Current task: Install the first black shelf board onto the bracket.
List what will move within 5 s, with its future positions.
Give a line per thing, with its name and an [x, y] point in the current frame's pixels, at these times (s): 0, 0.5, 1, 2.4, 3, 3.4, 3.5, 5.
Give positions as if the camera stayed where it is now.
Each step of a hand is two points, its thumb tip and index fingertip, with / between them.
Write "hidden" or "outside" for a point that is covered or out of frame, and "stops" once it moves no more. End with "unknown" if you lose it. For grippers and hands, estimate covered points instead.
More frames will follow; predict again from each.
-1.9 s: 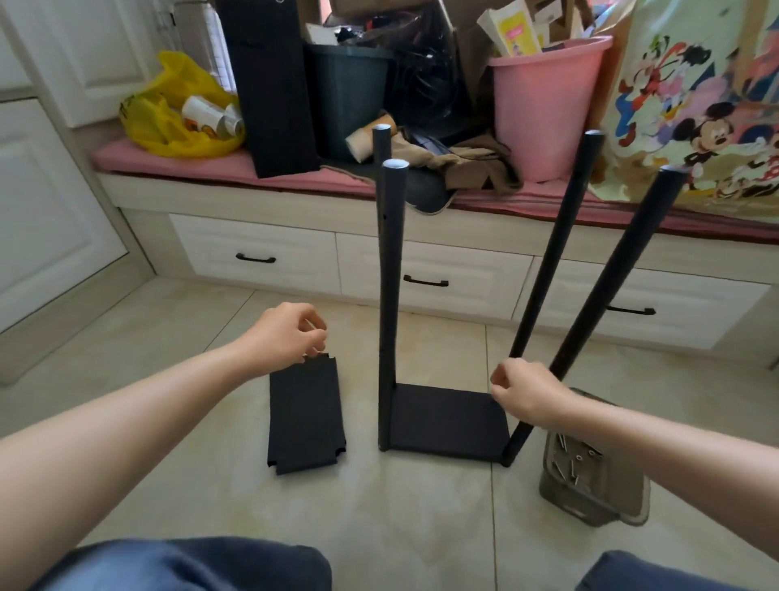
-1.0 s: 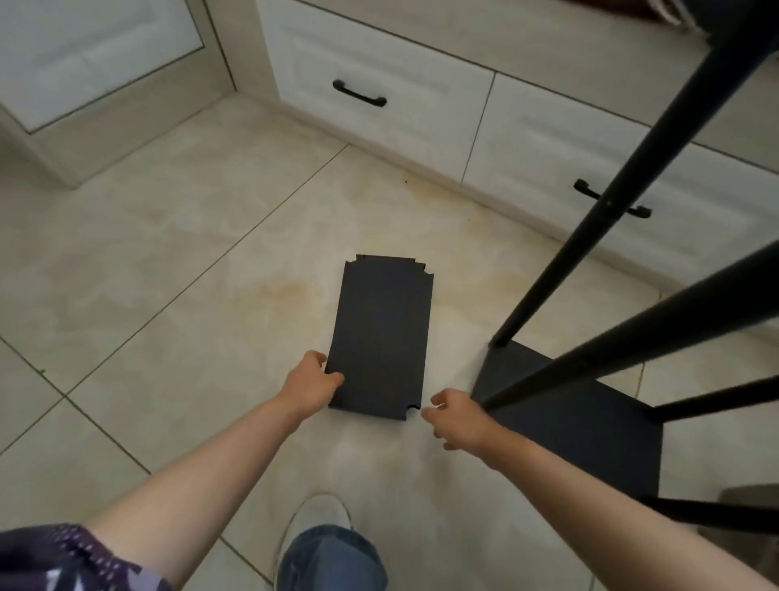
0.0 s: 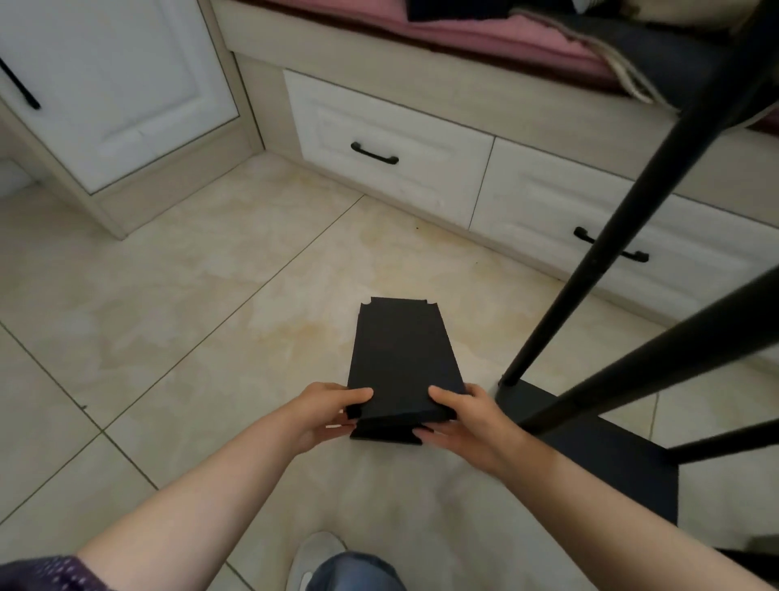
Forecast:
black notched shelf board: [403, 358] [403, 350] [512, 489] hidden hidden hidden hidden hidden
left hand: [372, 395]/[366, 401] [333, 374]/[344, 376] [253, 250]/[276, 275] unknown
right hand: [424, 395]/[437, 390] [465, 393]/[460, 375] outside/[766, 526] unknown

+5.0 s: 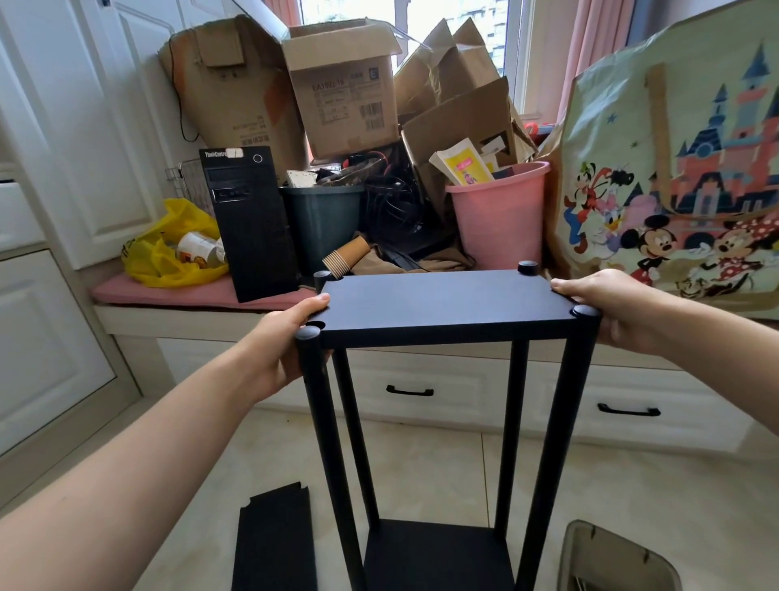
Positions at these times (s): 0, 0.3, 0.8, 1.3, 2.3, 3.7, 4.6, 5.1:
black notched shelf board: [443, 303] [440, 312] [442, 325] [441, 332] [443, 358] [441, 426] [441, 449] [437, 420]
left hand: [333, 296]/[336, 315] [332, 307]/[334, 321] [337, 326]/[340, 338] [330, 302]/[323, 310] [348, 338]/[342, 308] [351, 420]/[354, 417] [347, 448]/[346, 467] [361, 459]/[358, 453]
right hand: [548, 286]/[548, 300] [543, 298]/[541, 308] [546, 301]/[530, 309] [545, 315]/[533, 322] [549, 341]/[533, 344] [531, 421]/[530, 427] [525, 448]/[523, 448] [521, 458]/[515, 459]

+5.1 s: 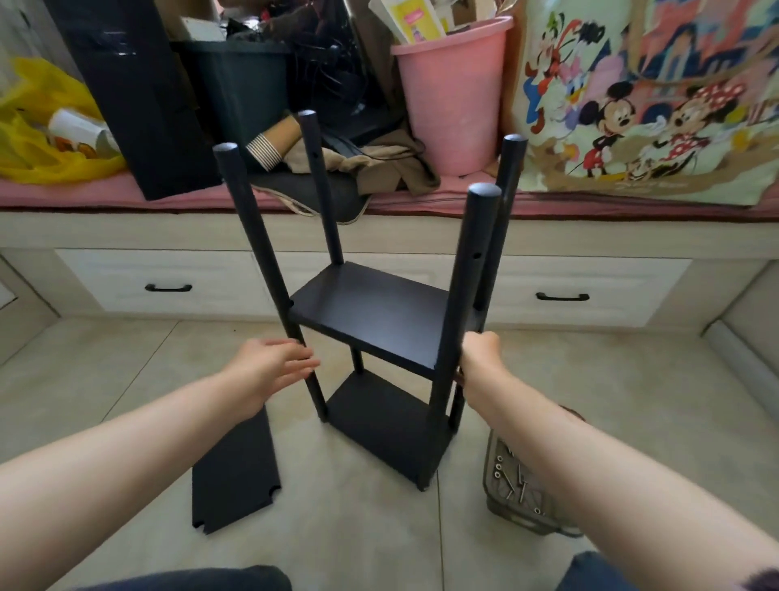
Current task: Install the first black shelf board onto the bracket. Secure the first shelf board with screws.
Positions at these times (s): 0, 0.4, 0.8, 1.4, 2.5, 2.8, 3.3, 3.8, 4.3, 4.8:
black notched shelf board: [380, 312] [379, 323] [379, 327] [379, 334] [383, 340] [383, 340] [383, 346] [386, 354] stops
black four-post rack frame: [387, 423] [405, 449] [406, 459] [405, 458] [415, 457] stops
translucent gray plastic hardware tub: [523, 481] [523, 481] [523, 481] [523, 481] [523, 481] [542, 459] [520, 512] [507, 537] stops
left hand: [301, 355]/[298, 350] [391, 354]/[389, 352] [391, 363]/[384, 356] [393, 370]/[386, 363] [415, 404]/[412, 395] [414, 406]/[423, 402] [417, 412]/[426, 408] [422, 419]/[434, 414] stops
right hand: [462, 341]/[456, 343] [443, 359]/[445, 351] [444, 372]/[444, 361] [442, 377]/[443, 367] [510, 452]/[503, 452] [492, 493]/[496, 501] [469, 544]/[469, 567] [486, 556]/[484, 546] [470, 546]/[466, 533] [464, 533]/[467, 530]

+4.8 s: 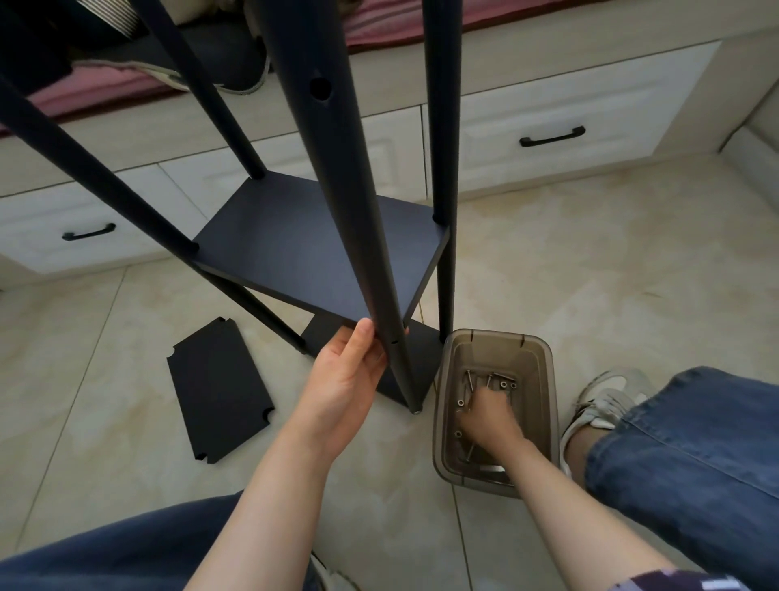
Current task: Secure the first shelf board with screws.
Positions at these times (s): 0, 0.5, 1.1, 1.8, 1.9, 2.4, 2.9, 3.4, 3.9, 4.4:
black four-post rack frame: [392, 356] [392, 362] [331, 344] stops
silver screw: hidden [450, 358] [399, 363] [407, 361] [407, 360] [401, 355] [397, 352] stops
right hand: [461, 413]/[465, 408] [459, 368]/[467, 374] [394, 383]/[400, 388] [413, 377]/[419, 377] [412, 375]/[418, 376] [398, 370]/[405, 375] [389, 360]/[395, 367] [391, 356]/[400, 359] [389, 357]/[396, 361] [389, 360]/[394, 365]

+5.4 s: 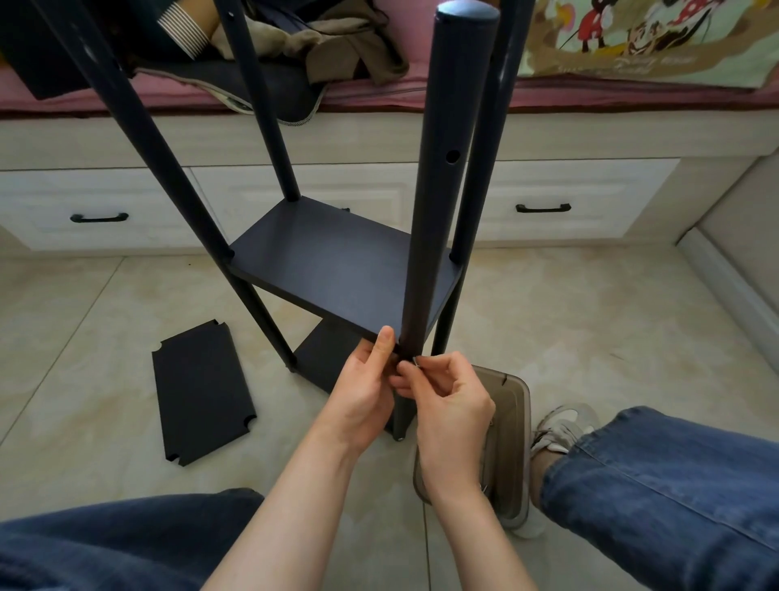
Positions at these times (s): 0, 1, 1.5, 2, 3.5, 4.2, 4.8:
black notched shelf board: [338, 266] [336, 267] [338, 270] [344, 263] [359, 268] [372, 267] [349, 259]
black four-post rack frame: [331, 357] [330, 358] [328, 360] [402, 386] [423, 381] [430, 368] [410, 392]
left hand: [392, 328]/[416, 338] [383, 326]/[407, 333] [391, 335]/[396, 324] [423, 370]/[412, 314] [412, 363]/[416, 309] [417, 363]/[423, 311] [419, 359]/[425, 289]
right hand: [405, 364]/[413, 368] [420, 365]/[414, 364] [409, 358]/[427, 305] [413, 355]/[412, 313] [450, 436]/[444, 439] [436, 457]/[432, 450] [460, 374]/[456, 373]

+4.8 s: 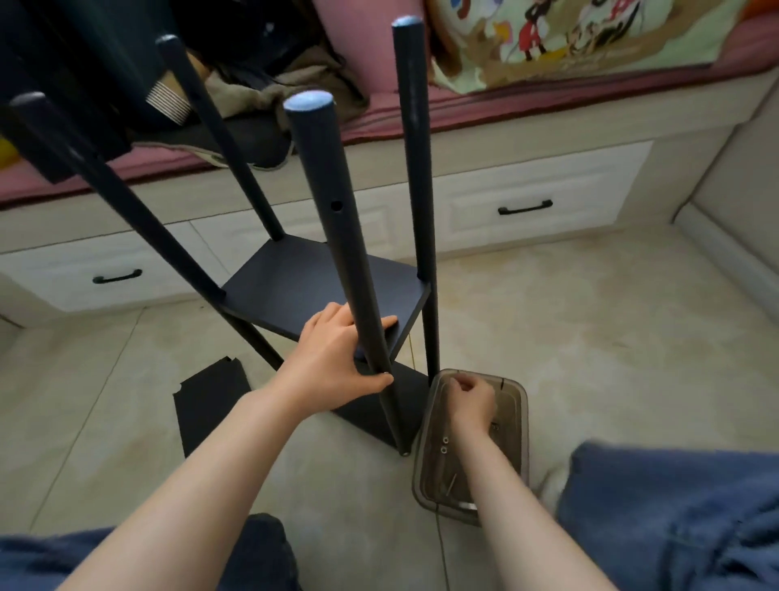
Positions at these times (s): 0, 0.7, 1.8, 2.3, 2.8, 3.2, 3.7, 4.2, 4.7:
black notched shelf board: [319, 289] [290, 275] [137, 366] [165, 418] [183, 433] [180, 431] [196, 423] [201, 430] [200, 434]
black four-post rack frame: [389, 405] [343, 399] [202, 343] [217, 420] [225, 442] [231, 442] [264, 445] [266, 454] [275, 453]
left hand: [394, 372]/[395, 306] [376, 345]/[388, 290] [157, 339]/[137, 309] [180, 436]/[165, 407] [193, 464]/[208, 475] [203, 468]/[148, 463] [218, 484]/[184, 477] [218, 490]/[206, 451] [191, 383]/[168, 369]
right hand: [452, 380]/[449, 380] [398, 336]/[380, 350] [207, 287]/[210, 308] [214, 364]/[223, 381] [220, 398]/[232, 414] [224, 405]/[239, 416] [217, 376]/[232, 379] [196, 352]/[213, 350] [196, 352]/[215, 348]

